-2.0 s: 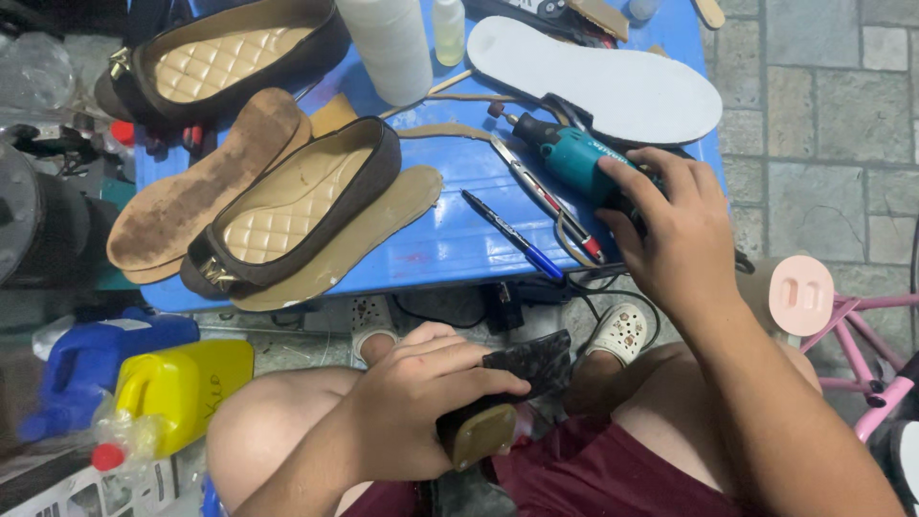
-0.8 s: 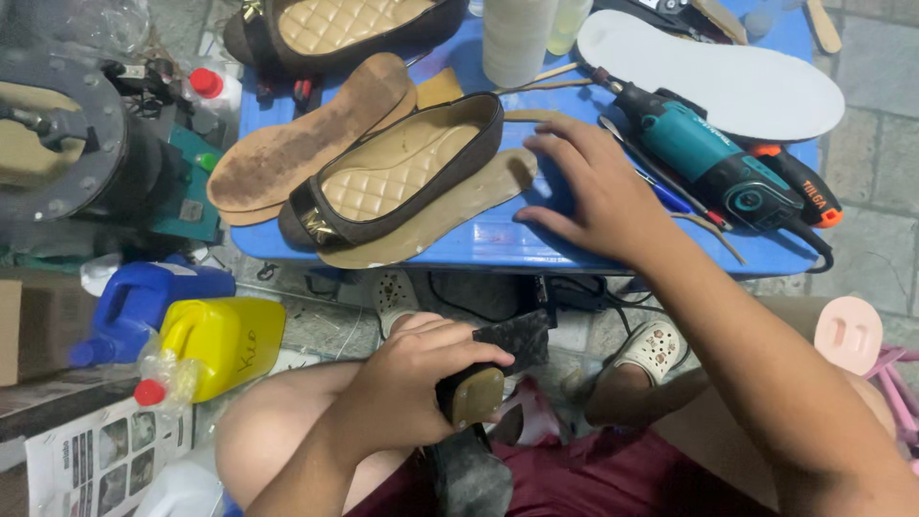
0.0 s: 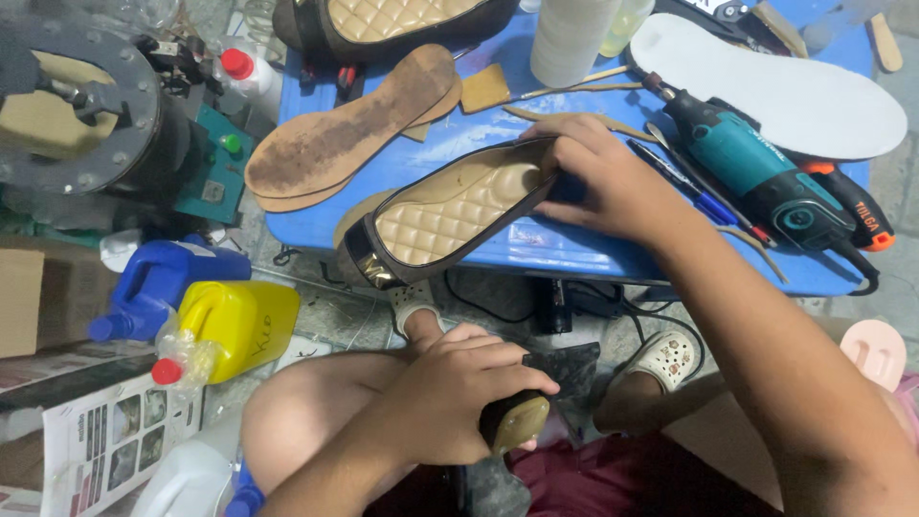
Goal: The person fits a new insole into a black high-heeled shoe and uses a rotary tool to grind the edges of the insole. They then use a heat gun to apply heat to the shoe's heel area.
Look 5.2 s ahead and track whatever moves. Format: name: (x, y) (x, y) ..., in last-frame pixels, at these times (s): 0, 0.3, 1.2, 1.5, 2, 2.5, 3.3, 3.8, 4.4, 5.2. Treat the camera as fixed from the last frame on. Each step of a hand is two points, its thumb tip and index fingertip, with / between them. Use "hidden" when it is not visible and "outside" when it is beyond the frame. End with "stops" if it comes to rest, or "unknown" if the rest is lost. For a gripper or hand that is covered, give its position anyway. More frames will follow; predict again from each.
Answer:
black high-heeled shoe: (503, 457) (506, 455) (546, 355) (551, 346) (517, 400) (506, 457) outside outside outside outside
dark blue heat gun: (553, 306) (553, 306) (553, 306) (553, 306) (550, 301) (599, 362) (623, 377) (687, 360) (748, 354) hidden
black square rubber piece: (564, 371) (567, 378) (545, 221) (550, 223) (557, 217) stops
brown flat shoe with gold buckle: (448, 211) (345, 159) (382, 146) stops
left hand: (529, 445)/(550, 392) (525, 456)/(552, 399) (545, 296)/(539, 239) (554, 281)/(540, 236) (506, 363)/(534, 311) (492, 425)/(511, 394) outside/(365, 516) (379, 497)/(346, 461) outside/(275, 500) outside/(361, 475)
right hand: (538, 210)/(550, 167) (463, 158)/(472, 113) (583, 344)/(591, 302) (569, 322)/(579, 292) (565, 317)/(575, 286) (634, 374)/(628, 345) (653, 368)/(651, 317) (719, 365)/(719, 326) (763, 358)/(764, 343) outside

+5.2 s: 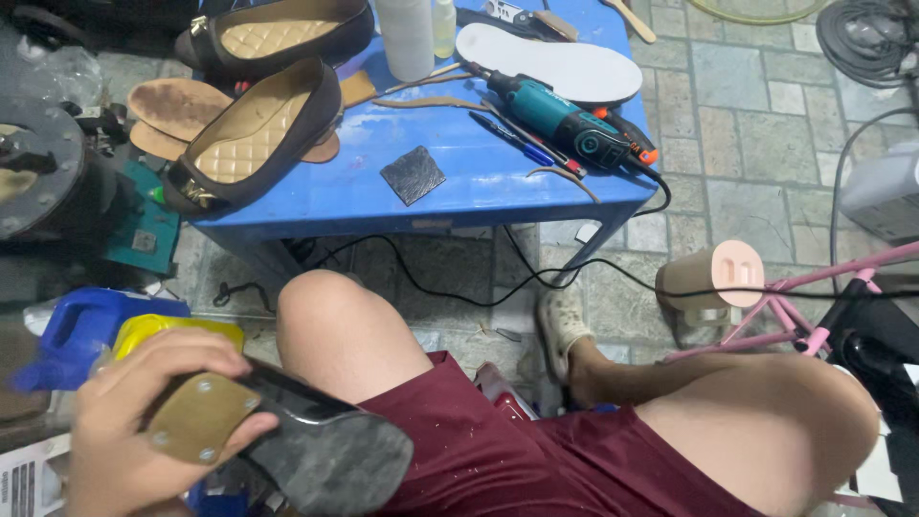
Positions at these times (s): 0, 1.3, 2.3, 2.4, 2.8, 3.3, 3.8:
black high-heeled shoe: (287, 438) (393, 274) (355, 258) (344, 259) (360, 280) (350, 349) (321, 343)
dark blue heat gun: hidden (425, 46) (464, 63) (460, 51) (470, 54) (456, 45) (443, 39)
left hand: (273, 417)/(230, 365) (386, 242)/(393, 177) (346, 242)/(338, 190) (339, 239)/(325, 186) (342, 256)/(334, 210) (334, 333)/(323, 291) (265, 328)/(261, 288)
right hand: (842, 271)/(841, 272) (533, 90)/(496, 129) (435, 148)/(407, 12) (437, 148)/(406, 20) (447, 136)/(429, 26) (428, 128)/(423, 42) (414, 145)/(398, 73)

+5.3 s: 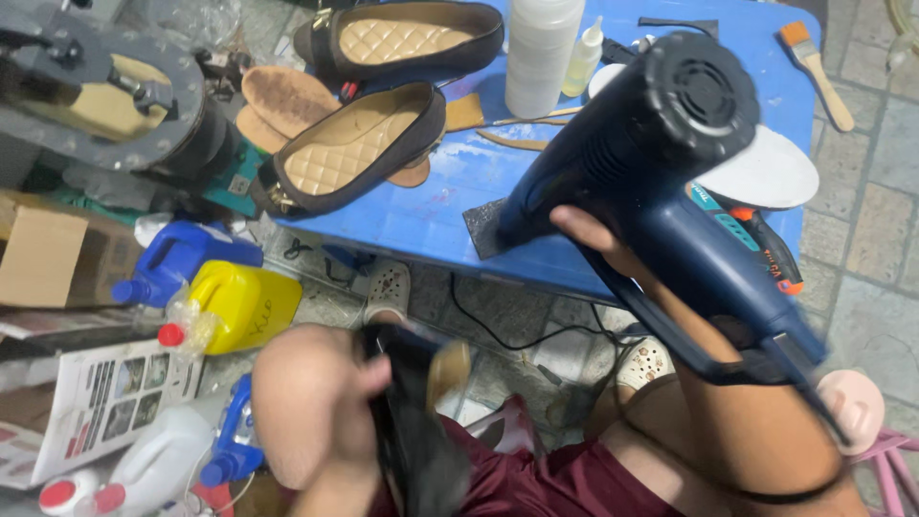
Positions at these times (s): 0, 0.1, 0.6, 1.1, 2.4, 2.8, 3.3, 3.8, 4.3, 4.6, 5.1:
black high-heeled shoe: (414, 416) (387, 341) (411, 277) (415, 279) (448, 298) (446, 297) (452, 300) (445, 297) (434, 294) stops
dark blue heat gun: (653, 187) (657, 197) (683, 186) (656, 189) (689, 171) (707, 166) (713, 161) (706, 155) (692, 157) (672, 177) (653, 178)
left hand: (388, 358)/(412, 336) (364, 295)/(370, 277) (398, 216)/(372, 200) (398, 215)/(376, 204) (396, 221)/(434, 222) (389, 221)/(429, 221) (392, 225)/(436, 220) (385, 224)/(430, 211) (387, 227)/(417, 233) (389, 228)/(414, 229) (387, 228)/(411, 226)
right hand: (556, 236)/(593, 157) (552, 235)/(599, 154) (574, 223)/(598, 153) (561, 241)/(583, 174) (612, 198)/(600, 127) (687, 185)/(659, 89) (720, 163)/(679, 95) (693, 166)/(637, 106) (627, 184)/(609, 116) (566, 208)/(580, 131) (565, 217)/(581, 142)

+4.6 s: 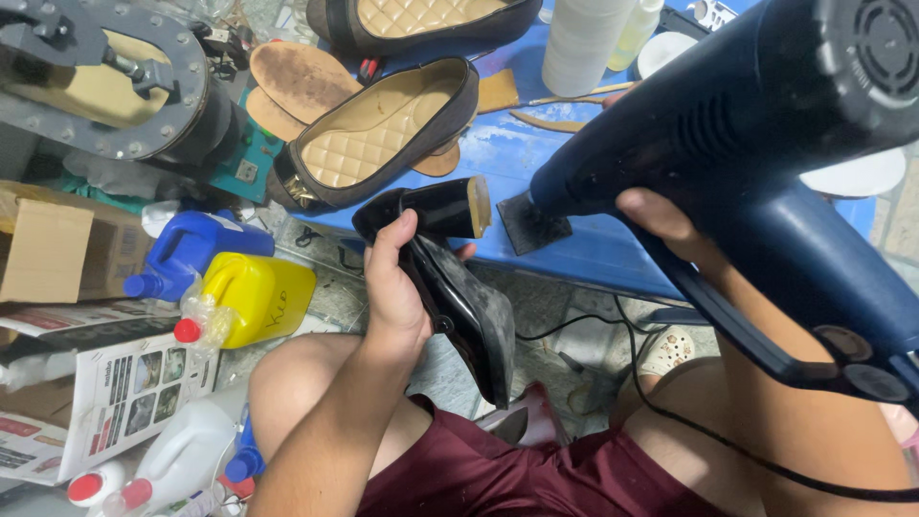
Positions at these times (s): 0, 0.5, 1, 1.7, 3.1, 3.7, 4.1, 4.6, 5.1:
black high-heeled shoe: (452, 284) (447, 285) (460, 289) (462, 287) (430, 283) (430, 290) (441, 292) stops
dark blue heat gun: (754, 165) (725, 164) (766, 158) (781, 147) (722, 168) (727, 172) (738, 167) (726, 168) (744, 169)
left hand: (404, 214)/(430, 214) (402, 215)/(427, 211) (407, 211)/(441, 221) (381, 213)/(424, 187) (356, 211)/(400, 194) (362, 211)/(401, 195) (381, 214)/(419, 205) stops
right hand: (621, 200)/(635, 105) (617, 209)/(632, 118) (671, 195)/(647, 107) (764, 153)/(671, 92) (599, 221)/(638, 140) (604, 228)/(621, 144) (603, 214)/(628, 126) (601, 217)/(624, 126) (611, 203)/(640, 109)

